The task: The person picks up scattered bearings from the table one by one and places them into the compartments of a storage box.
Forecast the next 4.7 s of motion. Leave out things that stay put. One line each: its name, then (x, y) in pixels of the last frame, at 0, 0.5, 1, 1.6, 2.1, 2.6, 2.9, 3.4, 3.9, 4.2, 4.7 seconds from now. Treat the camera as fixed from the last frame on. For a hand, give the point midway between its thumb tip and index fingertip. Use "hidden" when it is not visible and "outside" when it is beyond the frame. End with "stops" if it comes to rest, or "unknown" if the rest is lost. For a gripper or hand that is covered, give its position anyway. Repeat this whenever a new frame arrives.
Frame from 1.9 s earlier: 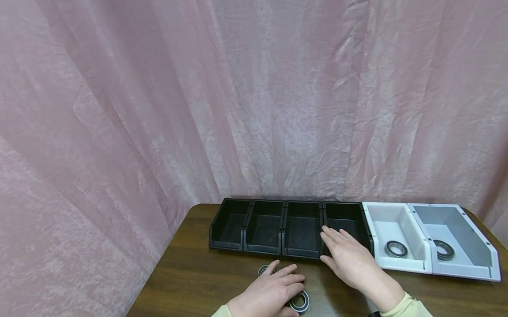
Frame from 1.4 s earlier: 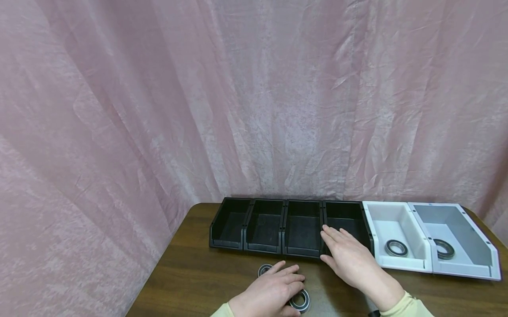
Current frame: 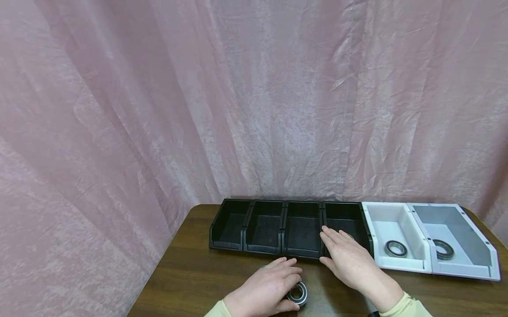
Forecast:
metal ball bearing: (296, 293) (294, 282) (293, 269) (292, 253) (291, 240) (293, 232) (294, 226) (296, 222) (297, 220) (298, 221) (301, 224)
left hand: (299, 292) (296, 282) (293, 269) (292, 254) (292, 240) (294, 230) (294, 225) (295, 221) (296, 219) (296, 221) (299, 224)

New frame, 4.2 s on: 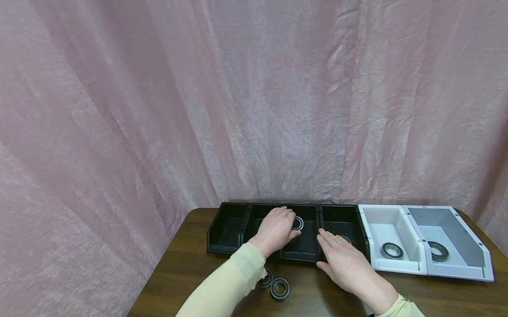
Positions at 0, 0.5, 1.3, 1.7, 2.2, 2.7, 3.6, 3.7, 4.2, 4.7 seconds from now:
metal ball bearing: (295, 224) (298, 227) (299, 232) (299, 234) stops
left hand: (294, 223) (296, 226) (298, 232) (297, 234) (298, 235) (297, 237) (298, 237) (299, 236) (300, 230) (292, 227)

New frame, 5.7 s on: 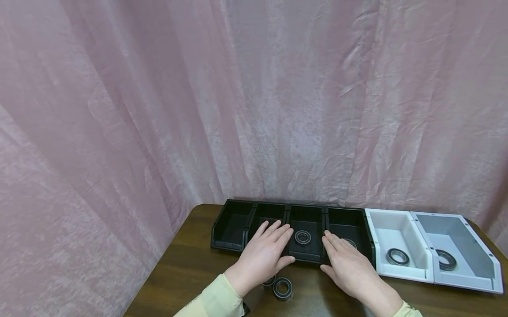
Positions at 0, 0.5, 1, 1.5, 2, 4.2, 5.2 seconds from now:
left hand: (291, 242) (291, 251) (290, 264) (290, 269) (290, 276) (285, 289) (283, 290)

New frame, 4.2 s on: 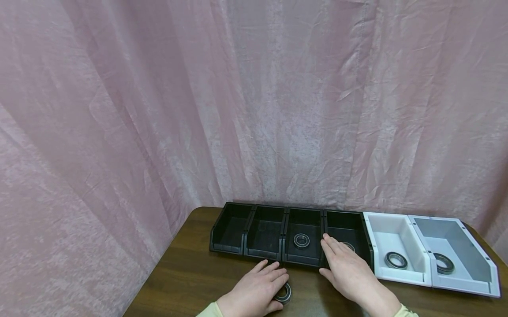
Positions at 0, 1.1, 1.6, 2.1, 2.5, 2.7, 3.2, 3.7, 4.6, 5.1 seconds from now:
metal ball bearing: (281, 291) (281, 291) (281, 292) (282, 292) (281, 289) (281, 286) (279, 279) (277, 269) (269, 250) (267, 243)
left hand: (284, 292) (282, 293) (282, 293) (282, 293) (282, 290) (282, 287) (279, 279) (277, 269) (269, 250) (266, 243)

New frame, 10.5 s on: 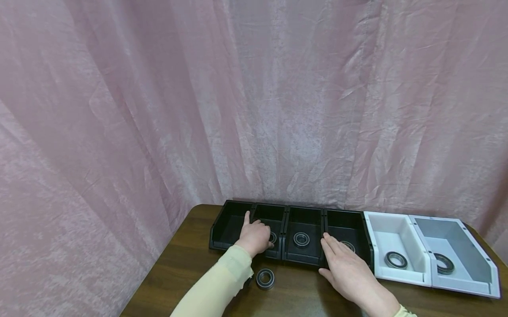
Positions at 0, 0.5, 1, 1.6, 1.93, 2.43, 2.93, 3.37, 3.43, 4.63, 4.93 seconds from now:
left hand: (268, 242) (268, 242) (270, 235) (268, 228) (267, 226) (267, 227) (268, 232) (269, 239) (269, 240) (271, 262) (272, 266)

